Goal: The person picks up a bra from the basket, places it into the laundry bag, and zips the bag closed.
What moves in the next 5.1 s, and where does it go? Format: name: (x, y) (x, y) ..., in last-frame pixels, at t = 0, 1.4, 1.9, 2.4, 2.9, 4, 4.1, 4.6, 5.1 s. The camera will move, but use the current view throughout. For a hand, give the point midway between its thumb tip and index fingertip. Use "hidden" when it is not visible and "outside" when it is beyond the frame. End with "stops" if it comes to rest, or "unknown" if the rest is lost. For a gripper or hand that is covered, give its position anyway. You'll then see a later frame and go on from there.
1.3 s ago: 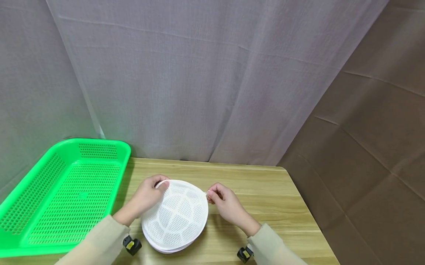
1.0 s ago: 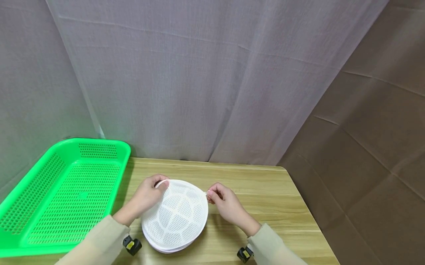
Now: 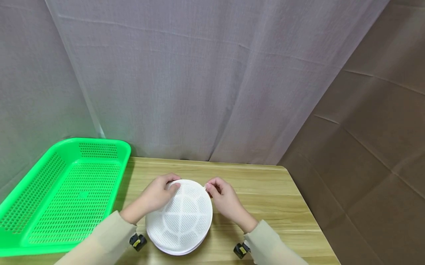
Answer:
white mesh laundry bag: (179, 216) (176, 213) (175, 211) (174, 207) (177, 211) (173, 213) (173, 213) (174, 211) (174, 219)
left hand: (188, 182) (179, 179) (176, 177) (171, 175) (183, 180) (178, 179) (177, 179) (180, 176) (190, 183)

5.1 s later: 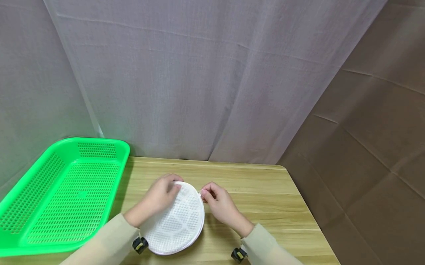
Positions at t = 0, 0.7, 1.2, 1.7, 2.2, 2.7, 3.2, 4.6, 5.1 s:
white mesh laundry bag: (173, 219) (172, 218) (170, 215) (169, 213) (168, 212) (171, 216) (171, 218) (167, 213) (168, 213)
left hand: (189, 183) (184, 181) (181, 179) (178, 178) (175, 176) (188, 181) (185, 182) (176, 177) (179, 178)

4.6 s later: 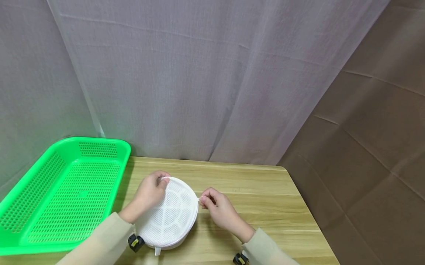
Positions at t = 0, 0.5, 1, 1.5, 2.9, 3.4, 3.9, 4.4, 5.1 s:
white mesh laundry bag: (167, 213) (169, 213) (170, 219) (169, 220) (169, 222) (168, 222) (166, 220) (164, 218) (167, 223)
left hand: (176, 177) (180, 178) (193, 186) (187, 184) (191, 186) (188, 187) (185, 185) (178, 181) (192, 189)

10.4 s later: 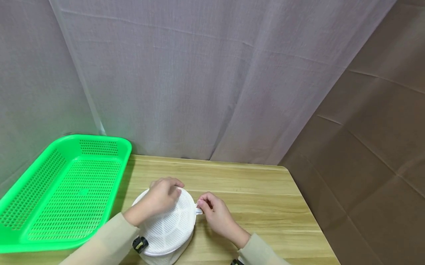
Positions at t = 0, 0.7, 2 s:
left hand: (189, 188) (187, 189) (174, 185)

